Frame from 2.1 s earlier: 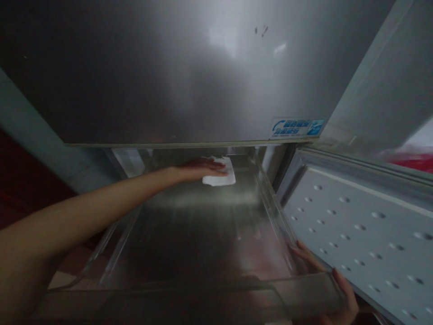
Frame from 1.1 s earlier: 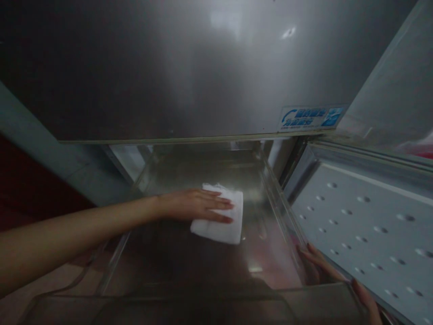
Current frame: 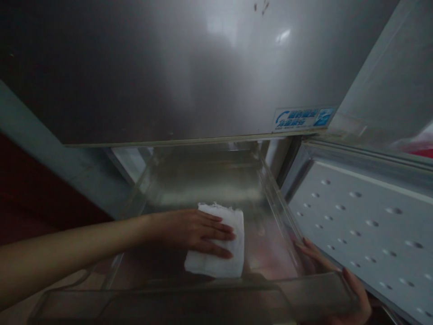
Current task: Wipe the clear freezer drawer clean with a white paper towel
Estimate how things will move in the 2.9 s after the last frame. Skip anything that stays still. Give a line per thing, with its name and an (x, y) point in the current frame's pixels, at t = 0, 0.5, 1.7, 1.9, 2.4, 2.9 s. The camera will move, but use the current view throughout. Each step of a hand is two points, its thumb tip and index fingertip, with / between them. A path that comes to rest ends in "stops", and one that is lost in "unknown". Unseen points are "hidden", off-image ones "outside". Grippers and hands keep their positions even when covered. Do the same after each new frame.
white paper towel: (216, 240) (221, 165) (221, 166) (222, 162) (224, 237) (205, 242)
left hand: (210, 249)/(232, 263) (214, 166)/(227, 167) (215, 167)/(230, 169) (217, 162)/(230, 162) (217, 239)/(234, 249) (198, 250)/(219, 265)
right hand: (333, 323)/(323, 263) (328, 319)/(335, 272) (331, 318)/(343, 278) (333, 321)/(345, 276) (329, 321)/(341, 278) (331, 321)/(339, 276)

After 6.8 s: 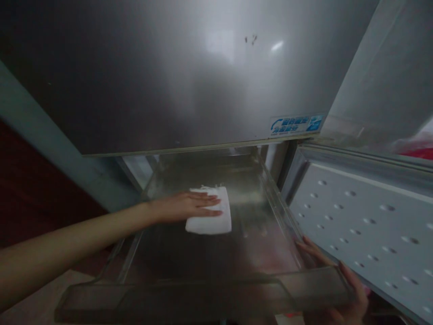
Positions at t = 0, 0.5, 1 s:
white paper towel: (209, 210) (211, 200) (212, 168)
left hand: (201, 210)/(221, 215) (204, 200)/(221, 208) (207, 169)/(219, 170)
right hand: (334, 309)/(342, 269) (330, 314)/(319, 257) (328, 310)/(332, 269)

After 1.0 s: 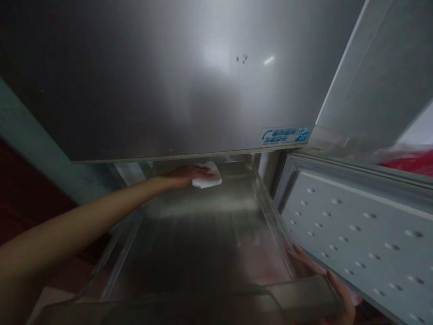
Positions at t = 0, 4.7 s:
white paper towel: (206, 175) (175, 210)
left hand: (201, 176)/(213, 177) (168, 208)/(174, 198)
right hand: (319, 321)/(322, 278) (313, 292)/(312, 255)

